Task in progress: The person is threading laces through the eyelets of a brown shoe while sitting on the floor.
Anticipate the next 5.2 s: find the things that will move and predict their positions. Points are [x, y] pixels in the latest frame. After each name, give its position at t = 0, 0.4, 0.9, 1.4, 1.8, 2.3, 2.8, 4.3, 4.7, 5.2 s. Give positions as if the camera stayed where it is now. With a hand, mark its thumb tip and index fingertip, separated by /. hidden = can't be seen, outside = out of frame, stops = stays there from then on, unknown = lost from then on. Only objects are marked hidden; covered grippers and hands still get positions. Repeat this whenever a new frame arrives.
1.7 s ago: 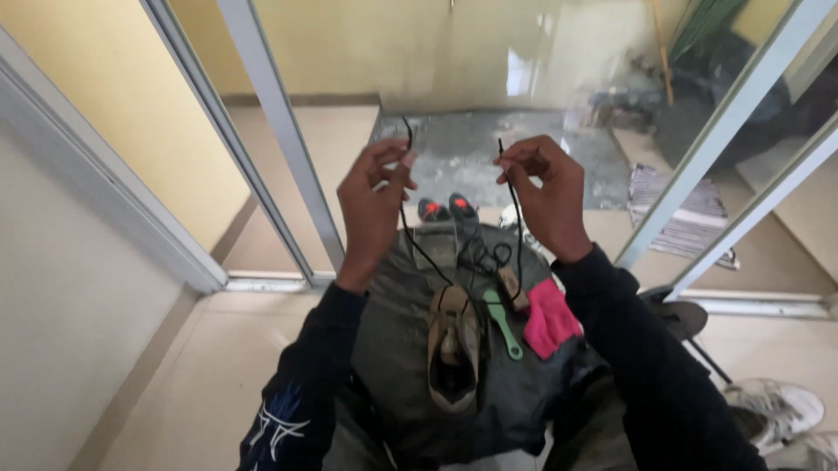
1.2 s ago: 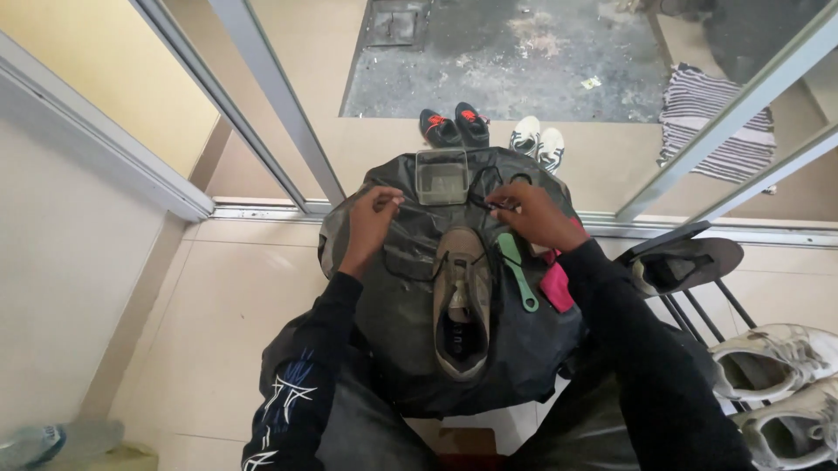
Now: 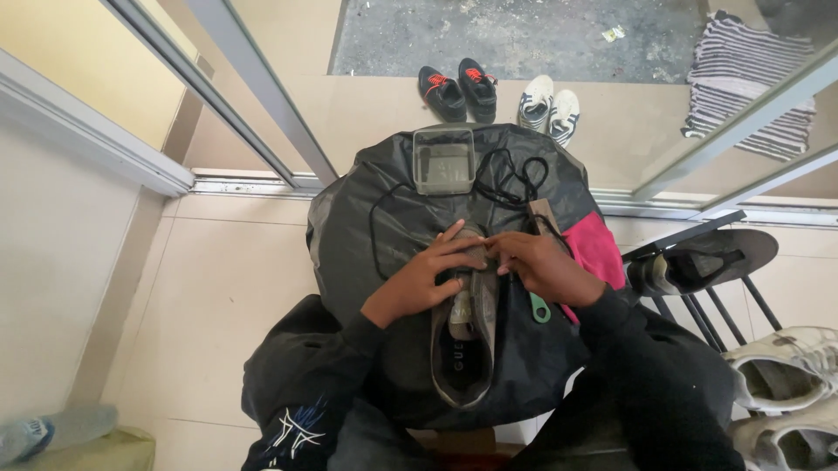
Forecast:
black shoelace: [375, 238] [375, 238] [451, 266] [449, 262] [452, 254] [466, 249] [488, 249] [569, 363] [463, 225] [423, 233]
left hand: [462, 285]/[485, 270] [465, 284]/[486, 271] [442, 284]/[445, 263] [439, 251]/[450, 233] [455, 250]/[457, 229] [471, 222]/[476, 203] [495, 185]/[497, 166] outside [351, 115]/[352, 111] [449, 265]/[440, 263]
right hand: [494, 265]/[507, 269] [510, 256]/[520, 262] [508, 241]/[506, 240] [497, 248]/[486, 232] [483, 253]/[477, 239] [480, 228]/[476, 209] [514, 175]/[513, 158] unknown

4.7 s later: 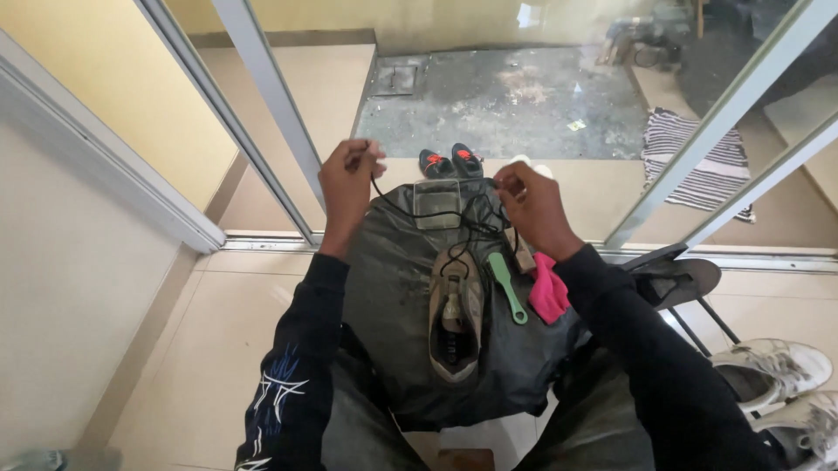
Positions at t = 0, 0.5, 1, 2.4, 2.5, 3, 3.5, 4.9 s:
black shoelace: [445, 217] [419, 240] [420, 232] [428, 232] [427, 232] [428, 232] [437, 235] [466, 191]
left hand: [374, 145]/[374, 145] [440, 268]/[434, 269] [437, 259]/[435, 263] [443, 264]/[439, 260] [443, 263]/[438, 258] [442, 261]/[438, 251] [451, 249]/[451, 241] [470, 91]/[475, 82]
right hand: [500, 194]/[498, 179] [453, 271]/[447, 272] [445, 273]/[436, 272] [474, 268]/[466, 279] [479, 269]/[467, 279] [478, 270]/[470, 267] [466, 243]/[459, 237] [489, 91]/[484, 85]

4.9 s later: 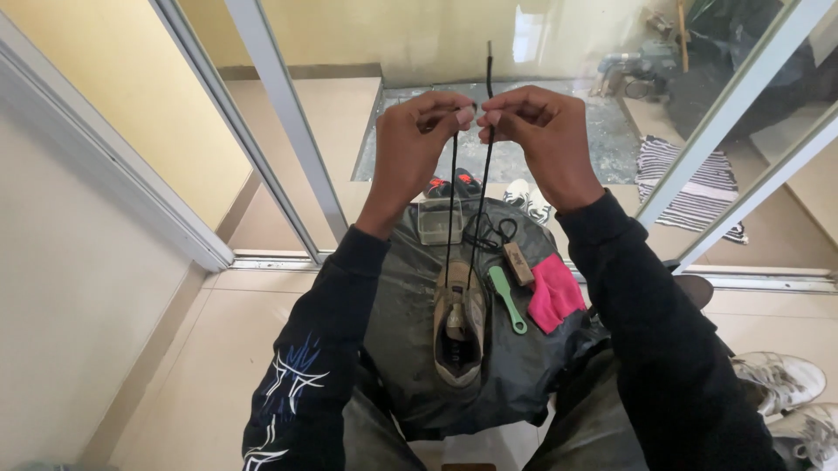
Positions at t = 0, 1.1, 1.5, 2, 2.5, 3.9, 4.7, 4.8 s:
black shoelace: [467, 196] [471, 168] [477, 166] [463, 177] [446, 224] [453, 227] stops
left hand: [469, 112]/[474, 105] [484, 53]/[488, 55] [492, 49]/[493, 47] [423, 54]/[426, 57] [448, 267]/[434, 256] [444, 292]/[444, 285] stops
right hand: [485, 113]/[482, 108] [502, 46]/[499, 51] [514, 46]/[512, 41] [546, 40]/[546, 46] [490, 212]/[487, 205] [452, 291]/[453, 290] [450, 284]/[448, 281] [449, 287]/[444, 283]

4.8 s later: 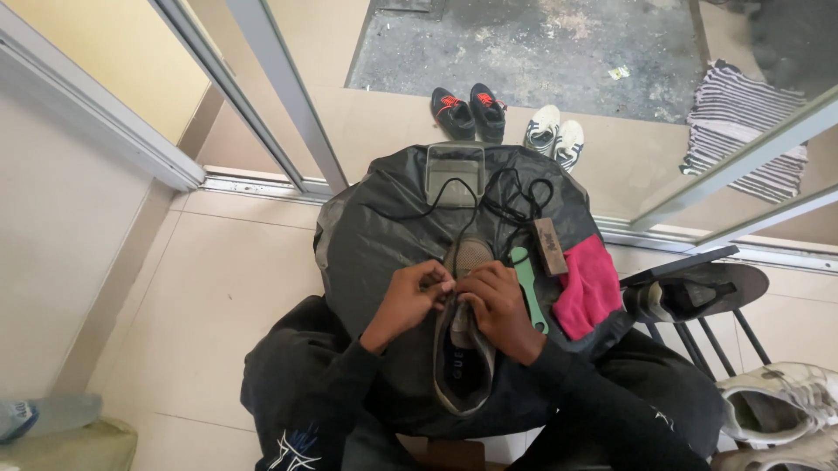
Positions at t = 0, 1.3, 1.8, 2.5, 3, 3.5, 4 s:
black shoelace: [471, 209] [451, 249] [451, 251] [451, 250] [463, 236] [452, 239] [457, 230]
left hand: [453, 284]/[453, 283] [391, 251]/[403, 238] [386, 264]/[400, 251] [402, 265]/[399, 268] [446, 285]/[459, 252] [432, 283]/[430, 282] [454, 290]/[451, 288]
right hand: [459, 290]/[453, 286] [461, 293]/[460, 294] [467, 290]/[458, 296] [462, 297]/[459, 299] [462, 298]/[459, 300] [460, 299]/[463, 300] [474, 303]/[465, 298]

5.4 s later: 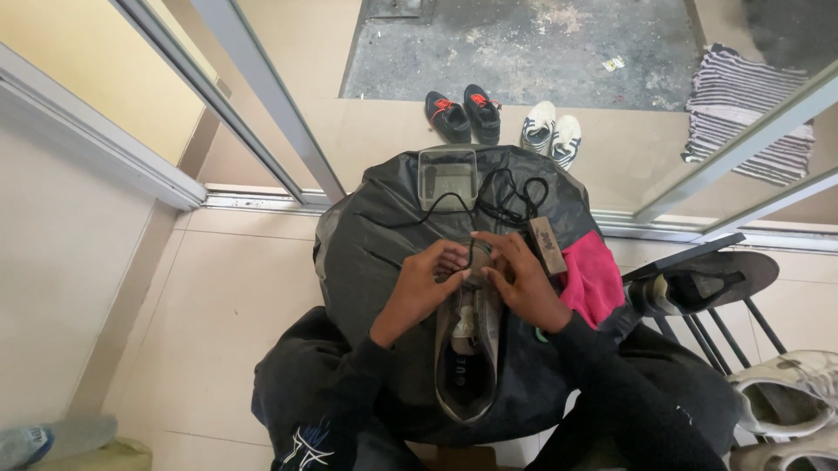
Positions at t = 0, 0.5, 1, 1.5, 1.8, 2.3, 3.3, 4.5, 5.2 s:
black shoelace: [469, 229] [466, 253] [450, 256] [459, 265] [437, 269] [444, 259] [426, 266] [427, 280] [429, 278]
left hand: [466, 270]/[464, 250] [456, 275]/[462, 246] [412, 241]/[415, 236] [456, 273]/[464, 270] [385, 233]/[385, 228] [465, 282]/[473, 270] [474, 300]/[477, 293] [472, 309]/[475, 308] [475, 307]/[476, 307]
right hand: [484, 266]/[477, 232] [486, 261]/[478, 258] [498, 260]/[489, 253] [480, 281]/[473, 274] [503, 262]/[492, 256] [482, 277]/[483, 269] [482, 318]/[481, 312] [502, 307]/[489, 302] [493, 309]/[483, 291]

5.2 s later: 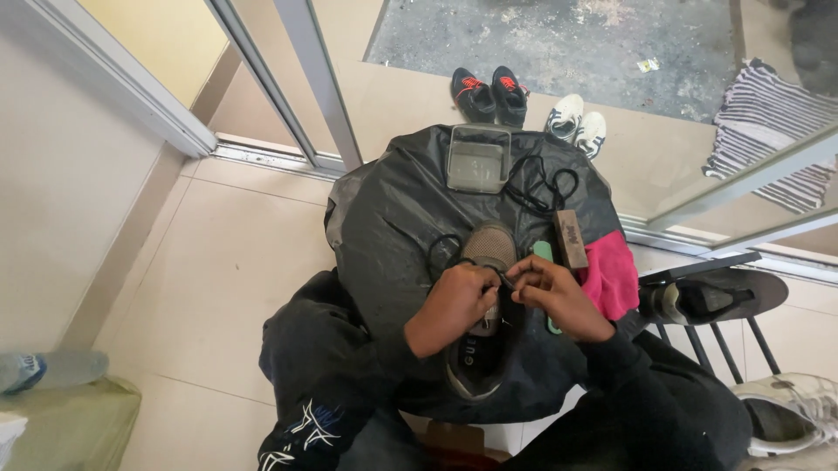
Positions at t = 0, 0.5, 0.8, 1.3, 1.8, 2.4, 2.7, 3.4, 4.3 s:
left hand: [497, 290]/[497, 290] [493, 286]/[499, 284] [496, 286]/[496, 278] [496, 281]/[498, 275] [495, 281]/[500, 274] [494, 284]/[499, 276] [497, 283]/[501, 273] [489, 284]/[496, 265] [493, 281]/[500, 265]

